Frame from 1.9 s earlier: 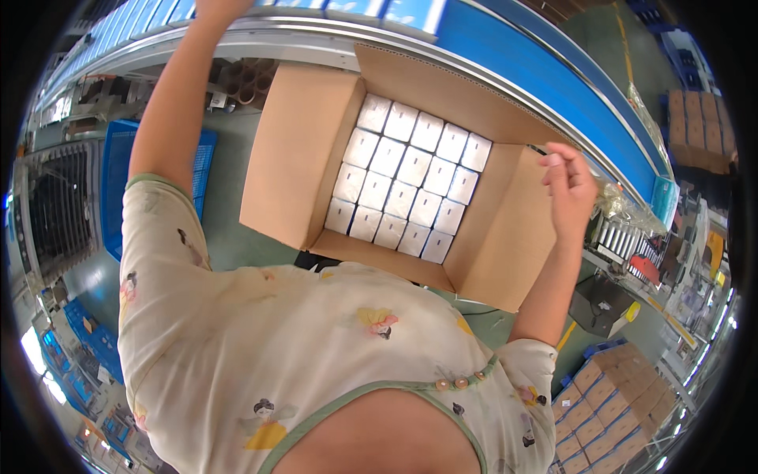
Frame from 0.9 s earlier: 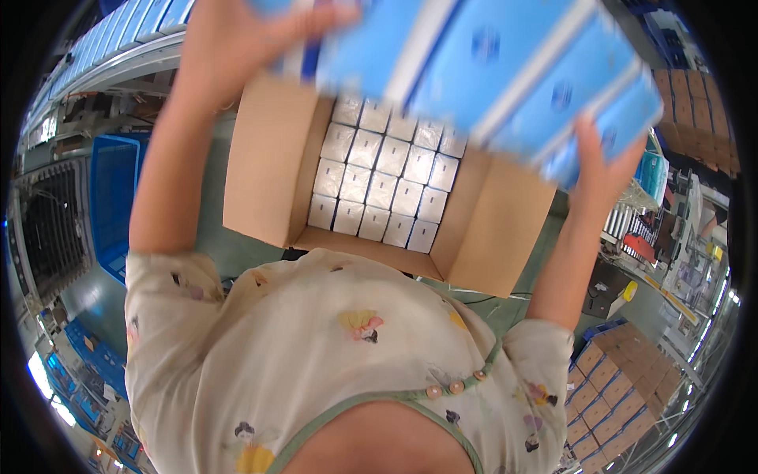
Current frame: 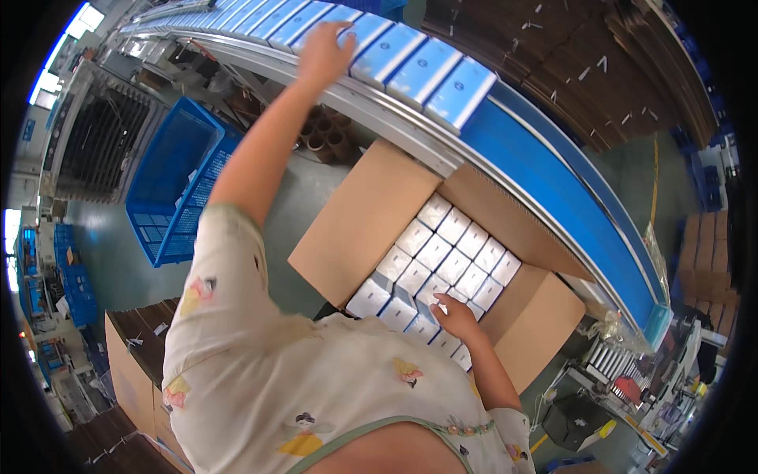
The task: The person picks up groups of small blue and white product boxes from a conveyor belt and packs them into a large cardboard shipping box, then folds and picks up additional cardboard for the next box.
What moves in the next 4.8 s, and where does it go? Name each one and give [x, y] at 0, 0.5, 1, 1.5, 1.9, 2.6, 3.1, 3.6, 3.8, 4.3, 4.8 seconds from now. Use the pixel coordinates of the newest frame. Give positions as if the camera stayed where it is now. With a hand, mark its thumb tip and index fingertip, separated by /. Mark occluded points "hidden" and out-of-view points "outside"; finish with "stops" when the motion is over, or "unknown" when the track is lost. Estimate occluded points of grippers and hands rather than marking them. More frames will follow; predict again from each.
row of blue and white product packs: [385, 55] [506, 145] [564, 223] [430, 300] [439, 304] stops
row of blue and white product packs: hidden hidden hidden hidden [349, 42] [391, 61] [542, 167] [465, 283] [452, 270] [464, 273] [466, 272]
row of blue and white product packs: hidden hidden hidden hidden hidden hidden hidden hidden hidden [316, 29] [364, 54]
left hand: [361, 51]/[357, 48] [444, 77]/[437, 66] [516, 145]/[489, 62] [426, 248]/[411, 240] [426, 134]/[432, 135] [344, 28]/[324, 19] [510, 108]/[487, 61] [447, 246]/[430, 216] [458, 232]/[436, 226] [309, 25]/[306, 22] [324, 21]/[311, 17]
right hand: [433, 307]/[437, 298] [559, 175]/[571, 174] [610, 252]/[639, 243] [472, 296]/[482, 303] [463, 292]/[460, 293] [531, 271]/[536, 253] [588, 190]/[606, 190] [502, 291]/[512, 290] [489, 266]/[501, 269] [480, 274]/[486, 263] [513, 283]/[520, 265]

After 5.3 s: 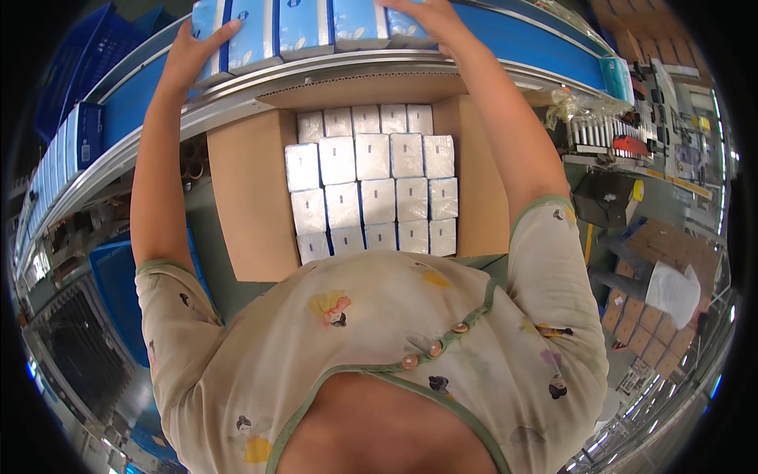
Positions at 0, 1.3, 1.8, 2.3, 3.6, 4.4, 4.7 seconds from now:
row of blue and white product packs: [303, 26] [367, 113] [368, 112] [368, 112] hidden hidden hidden
cardboard shipping box: [373, 184] [373, 184] [373, 184] [367, 168] [366, 167] [339, 184] [381, 167]
left hand: [232, 27]/[197, 21] [309, 121]/[296, 103] [299, 189]/[281, 170] [320, 272]/[275, 272] [362, 233]/[346, 180] [256, 260]/[254, 251] [370, 228]/[367, 191]
right hand: outside [407, 118]/[408, 89] [456, 270]/[457, 263] [432, 258]/[435, 248] [493, 187]/[504, 180] [383, 232]/[391, 200] [380, 208]/[395, 177]

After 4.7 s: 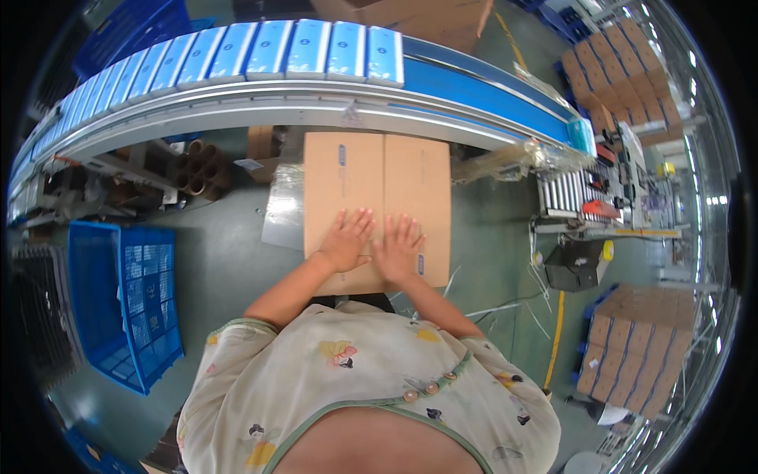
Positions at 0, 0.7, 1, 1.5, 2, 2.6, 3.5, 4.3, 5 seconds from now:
cardboard shipping box: [379, 211] [400, 232] [396, 232] [361, 231] [434, 245] [559, 263] [578, 165] [591, 166] hidden
left hand: [367, 255]/[369, 221] [382, 233]/[373, 230] [358, 175]/[336, 174] [309, 158]/[296, 162] [424, 176]/[400, 186] [566, 201]/[550, 205] [568, 144]/[558, 141] [581, 159]/[578, 158] [563, 306]/[553, 310]
right hand: [375, 243]/[392, 217] [415, 238]/[417, 215] [424, 238]/[427, 216] [428, 246]/[416, 244] [487, 274]/[474, 269] [581, 295]/[573, 287] [601, 168]/[600, 161] [590, 157]/[593, 149] [573, 193]/[568, 185]

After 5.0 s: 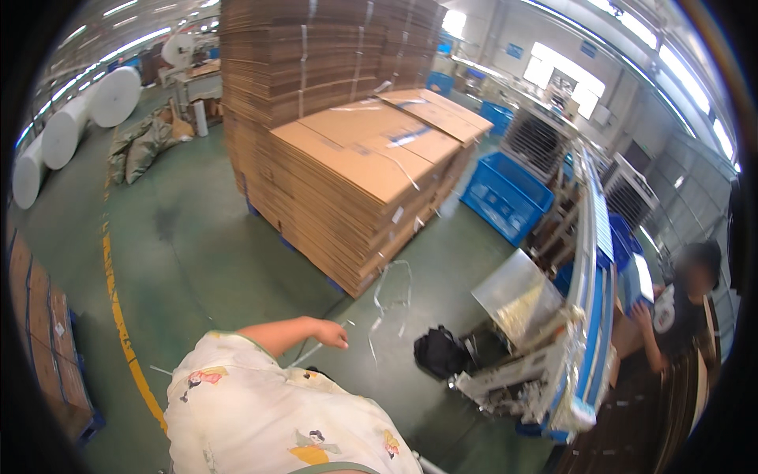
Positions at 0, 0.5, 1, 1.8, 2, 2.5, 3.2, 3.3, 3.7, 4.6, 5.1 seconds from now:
bundle of flattened cardboard boxes: hidden outside outside outside outside outside outside outside outside outside [343, 12]
left hand: [344, 348]/[342, 342] [274, 252]/[271, 252] [260, 201]/[260, 204] [218, 8]/[219, 12] outside/[216, 6] [213, 0]/[215, 4] [189, 7]/[195, 3] [187, 7]/[192, 2] [175, 7]/outside outside [191, 5]/outside
right hand: outside [367, 89]/[333, 93] [309, 57]/[309, 47] outside outside outside outside outside outside [437, 5]/outside [470, 30]/[457, 26]

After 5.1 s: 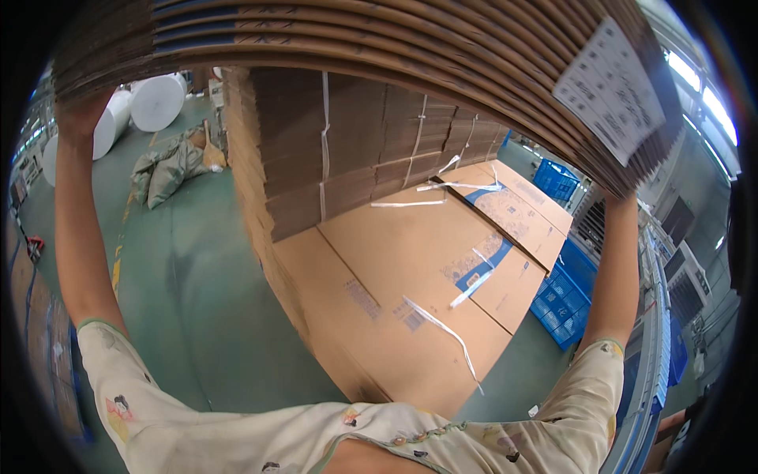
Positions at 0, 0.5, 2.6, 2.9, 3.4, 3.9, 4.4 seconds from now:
bundle of flattened cardboard boxes: [403, 47] [612, 258] [455, 364] stops
cardboard shipping box: hidden hidden [606, 334] [612, 398] [641, 386] [631, 393] [635, 384]
clear plastic strap: hidden hidden outside outside [623, 384] [550, 356] hidden
right hand: [640, 139]/[615, 120] [675, 295]/[662, 279] unknown

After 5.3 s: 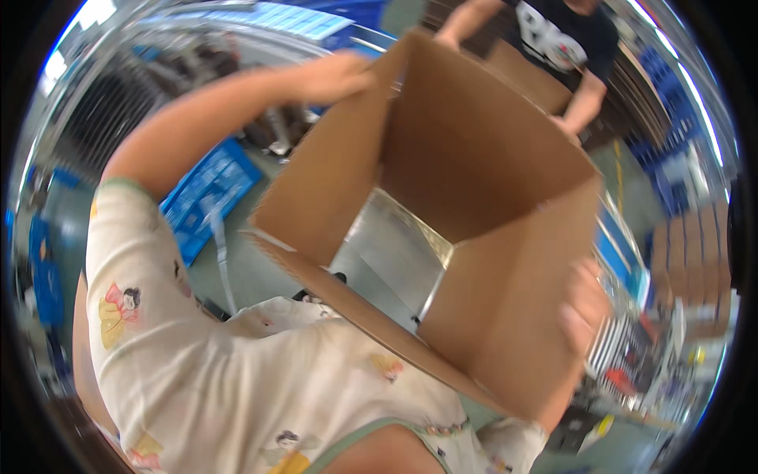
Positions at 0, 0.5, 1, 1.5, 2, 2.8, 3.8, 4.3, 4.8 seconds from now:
cardboard shipping box: [432, 231] [437, 229] [447, 213] [460, 241] [482, 273] [400, 227] [437, 239] [407, 230] [431, 256]
left hand: [375, 81]/[376, 75] [448, 249]/[470, 227] [377, 193]/[368, 155] [394, 197]/[392, 173] [371, 228]/[363, 241] [352, 349]/[392, 336] [395, 191]/[382, 150] [335, 166]/[334, 170] [378, 210]/[367, 193]
right hand: [557, 325]/[559, 321] [500, 298]/[498, 301] [516, 173]/[525, 173] [509, 257]/[528, 238] [571, 298]/[576, 298] [424, 319]/[415, 317] [511, 293]/[525, 285] [508, 303]/[523, 299] [528, 327]/[534, 331]

